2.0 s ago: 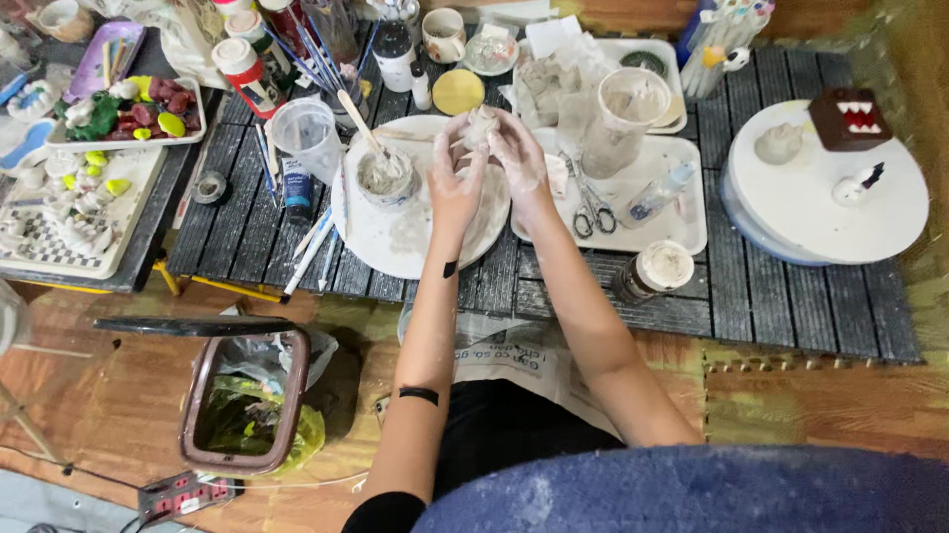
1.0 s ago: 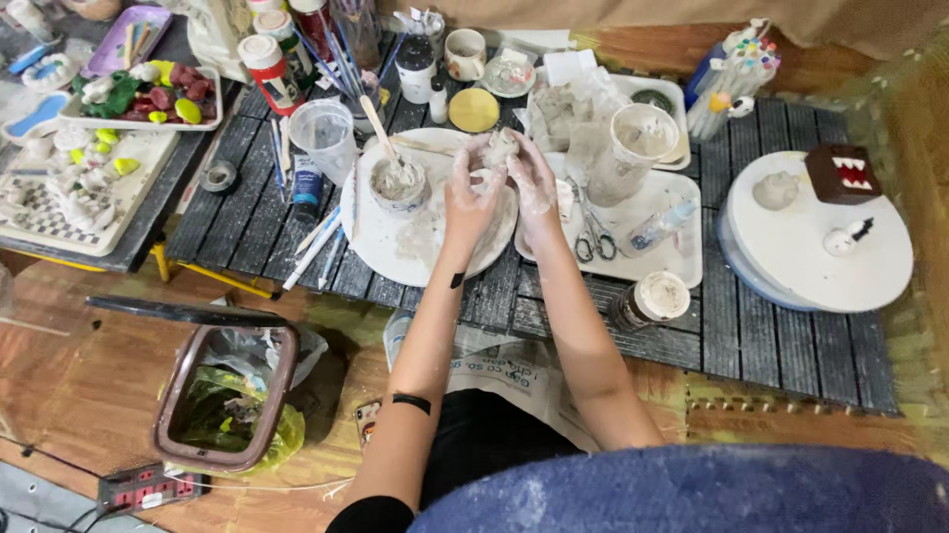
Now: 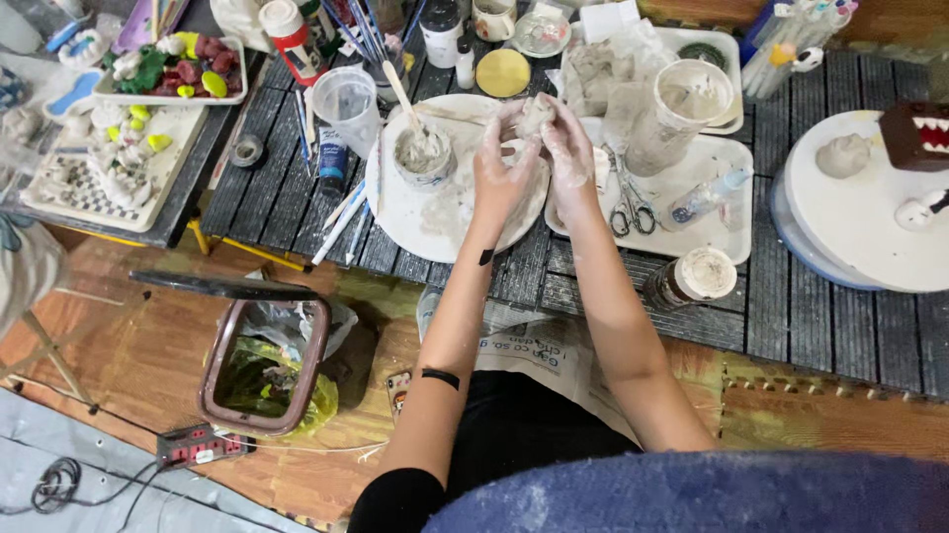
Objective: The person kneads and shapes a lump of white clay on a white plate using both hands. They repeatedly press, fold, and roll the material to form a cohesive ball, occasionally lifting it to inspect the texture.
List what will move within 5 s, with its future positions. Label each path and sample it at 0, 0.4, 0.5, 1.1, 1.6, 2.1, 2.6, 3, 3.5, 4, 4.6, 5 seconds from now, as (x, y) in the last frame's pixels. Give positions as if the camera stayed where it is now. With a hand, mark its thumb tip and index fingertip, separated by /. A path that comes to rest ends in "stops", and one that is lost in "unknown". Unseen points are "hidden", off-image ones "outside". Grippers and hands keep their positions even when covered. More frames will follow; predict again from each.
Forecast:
lump of grey-white clay: (535, 117) (543, 117) (546, 123) (549, 112) (544, 138) (551, 135) (559, 136) (549, 131) (547, 111) (520, 125) (530, 100) (543, 100)
left hand: (540, 140)/(522, 105) (545, 145)/(528, 109) (546, 148)/(530, 111) (547, 136)/(535, 103) (560, 150)/(554, 114) (563, 149)/(557, 113) (576, 151)/(559, 113) (569, 152)/(555, 123) (543, 112)/(538, 96) (520, 112)/(529, 119) (521, 110)/(527, 91) (556, 122)/(538, 97)
right hand: (549, 124)/(547, 98) (556, 130)/(557, 102) (553, 128)/(554, 101) (552, 127)/(553, 97) (567, 108)/(557, 100) (571, 110)/(560, 99) (591, 96)/(575, 104) (578, 87)/(561, 98) (581, 100)/(564, 70) (553, 104)/(553, 86) (556, 102)/(548, 85) (570, 100)/(556, 72)

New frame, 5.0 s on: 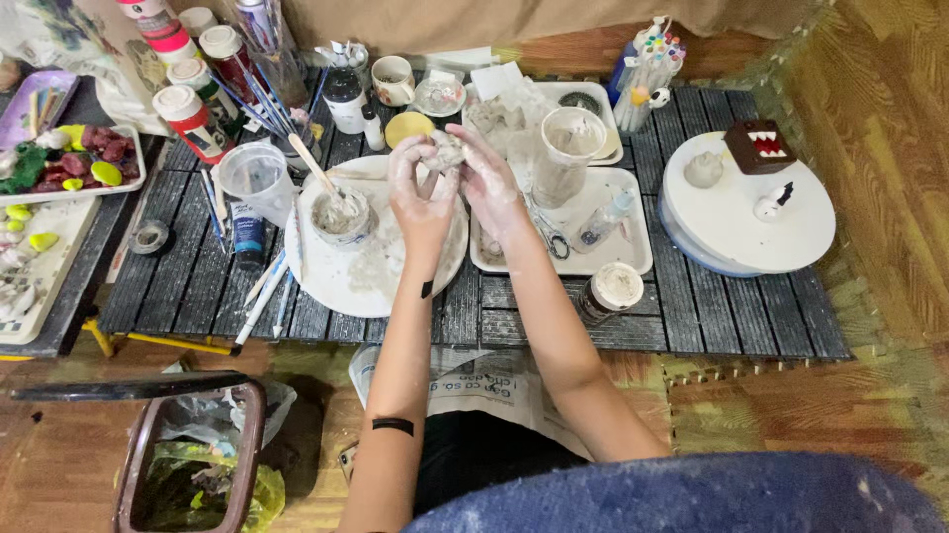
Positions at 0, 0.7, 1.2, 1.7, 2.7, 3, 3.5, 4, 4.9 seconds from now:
lump of grey-white clay: (442, 151) (492, 151) (478, 137) (453, 150) (487, 156) (438, 167) (474, 156) (487, 145) (440, 163)
left hand: (457, 169)/(436, 149) (420, 165)/(410, 144) (447, 170)/(444, 149) (448, 157)/(438, 135) (490, 162)/(474, 154) (451, 148)/(450, 161) (469, 154)/(477, 151) (467, 150)/(465, 137) (427, 145)/(444, 153)
right hand: (466, 148)/(450, 126) (497, 165)/(503, 126) (499, 151)/(494, 114) (466, 180)/(458, 119) (518, 116)/(493, 148) (497, 137)/(442, 123) (504, 133)/(475, 124) (526, 115)/(508, 159) (471, 149)/(453, 140)

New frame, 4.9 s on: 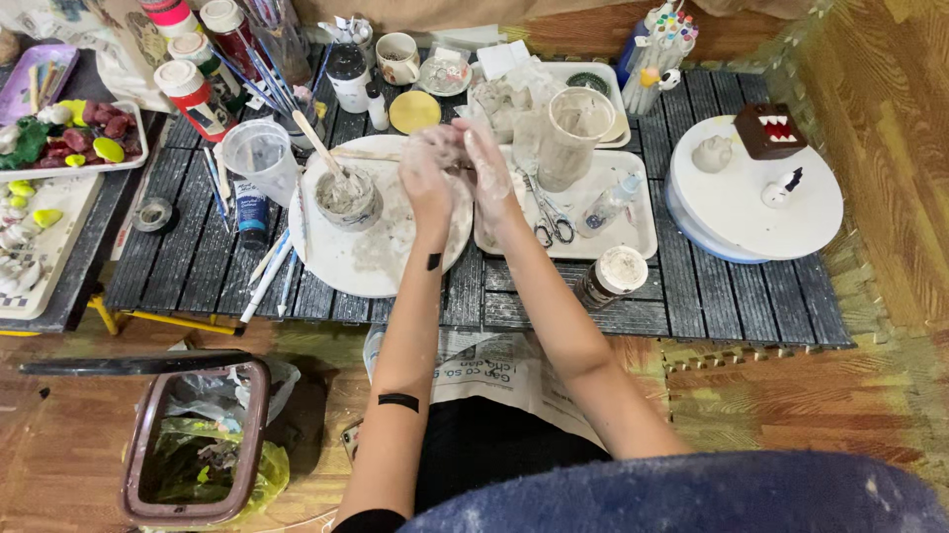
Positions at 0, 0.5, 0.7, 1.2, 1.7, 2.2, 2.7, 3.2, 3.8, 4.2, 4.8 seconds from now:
lump of grey-white clay: (442, 151) (481, 162) (483, 154) (471, 147) (461, 152) (443, 157) (473, 133) (473, 116) (498, 138) (474, 133) (497, 121)
left hand: (429, 132)/(446, 141) (426, 150)/(452, 136) (441, 154)/(456, 149) (451, 147)/(457, 145) (463, 149)/(468, 158) (415, 150)/(415, 132) (467, 136)/(453, 132) (493, 141)/(451, 107) (518, 160)/(497, 145) (481, 135)/(457, 155) (451, 144)/(447, 140)
right hand: (473, 137)/(455, 127) (505, 116)/(486, 126) (500, 114)/(484, 135) (498, 120)/(482, 156) (520, 126)/(470, 102) (479, 130)/(462, 139) (502, 103)/(483, 116) (510, 82)/(473, 91) (546, 57)/(528, 117) (541, 88)/(497, 85) (524, 71)/(510, 103)

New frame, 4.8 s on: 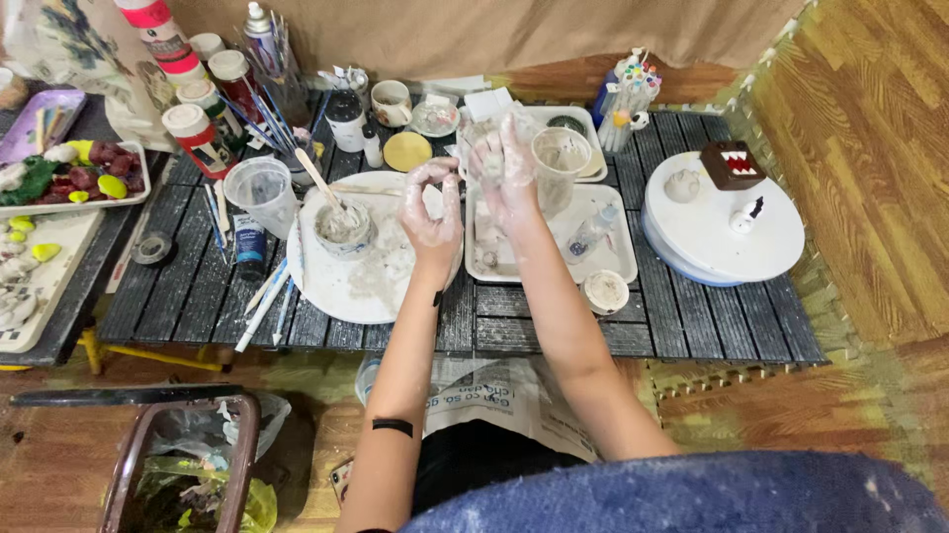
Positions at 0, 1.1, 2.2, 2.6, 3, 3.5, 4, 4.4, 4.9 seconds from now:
lump of grey-white clay: (488, 161) (476, 161) (498, 159) (499, 159) (508, 156) (515, 156) (508, 160) (516, 157) (460, 181)
left hand: (451, 177)/(447, 174) (480, 166)/(475, 161) (507, 173)/(500, 170) (511, 176)/(500, 169) (518, 174)/(507, 164) (523, 179)/(509, 152) (518, 185)/(498, 144) (464, 157)/(470, 125) (435, 150)/(448, 180)
right hand: (511, 120)/(499, 146) (501, 137)/(468, 149) (516, 145)/(485, 150) (517, 145)/(491, 142) (524, 146)/(498, 138) (534, 141)/(507, 131) (524, 129)/(512, 144) (509, 144)/(499, 130) (510, 147)/(490, 127)

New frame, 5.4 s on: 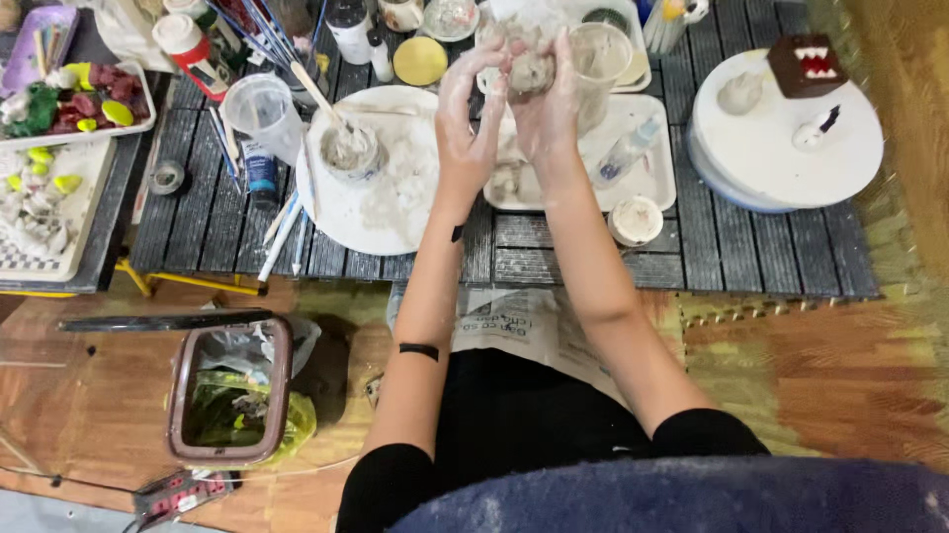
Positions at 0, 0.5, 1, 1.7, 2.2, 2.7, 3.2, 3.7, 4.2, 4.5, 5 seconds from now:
lump of grey-white clay: (529, 71) (522, 73) (525, 71) (514, 76) (524, 75) (527, 75) (503, 75) (521, 80) (536, 86) (531, 76) (516, 84)
left hand: (499, 87)/(501, 62) (500, 83)/(507, 68) (508, 83)/(513, 71) (531, 94)/(520, 74) (529, 93)/(516, 63) (539, 98)/(525, 72) (529, 98)/(498, 50) (532, 102)/(508, 56) (533, 110)/(518, 76) (523, 107)/(509, 70) (523, 113)/(506, 79)
right hand: (567, 45)/(546, 58) (557, 38)/(536, 50) (556, 32)/(539, 52) (552, 31)/(531, 54) (555, 34)/(536, 54) (562, 39)/(543, 59) (577, 36)/(537, 15) (546, 38)/(519, 44) (579, 21)/(545, 63) (572, 32)/(542, 48) (546, 35)/(522, 45)

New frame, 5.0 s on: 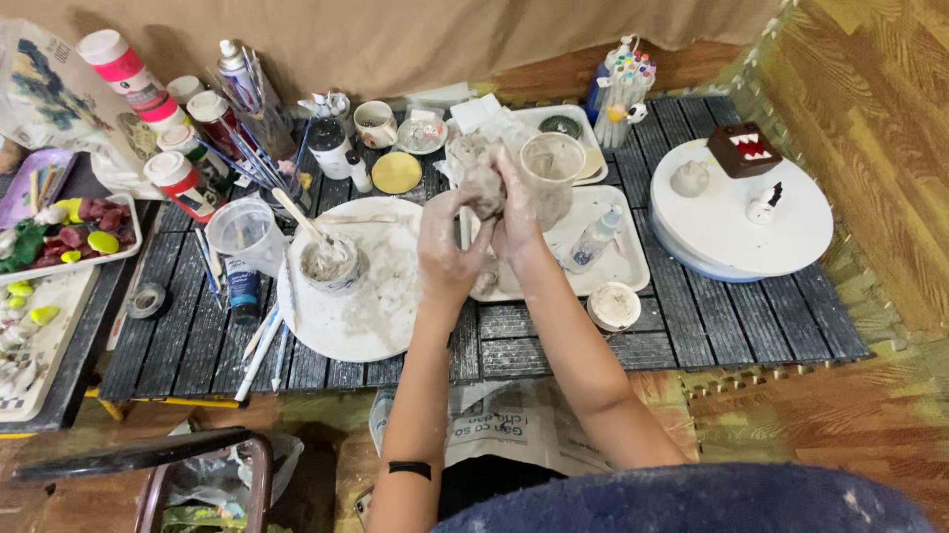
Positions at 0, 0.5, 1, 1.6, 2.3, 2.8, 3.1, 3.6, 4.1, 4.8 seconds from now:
lump of grey-white clay: (483, 191) (477, 201) (415, 222) (449, 215) (416, 259) (452, 208) (425, 218) (393, 247) (435, 230) (462, 243)
left hand: (491, 216)/(473, 191) (473, 213)/(459, 188) (403, 208)/(394, 201) (413, 235)/(407, 219) (387, 240)/(403, 246) (425, 228)/(413, 201) (410, 227)/(405, 196) (395, 249)/(391, 223) (437, 253)/(400, 211) (464, 263)/(438, 237)
right hand: (505, 148)/(486, 157) (505, 150)/(479, 176) (460, 191)/(435, 194) (475, 175)/(456, 196) (439, 234)/(425, 222) (470, 174)/(452, 192) (445, 192)/(430, 207) (411, 270)/(405, 219) (461, 242)/(440, 203) (448, 249)/(467, 230)

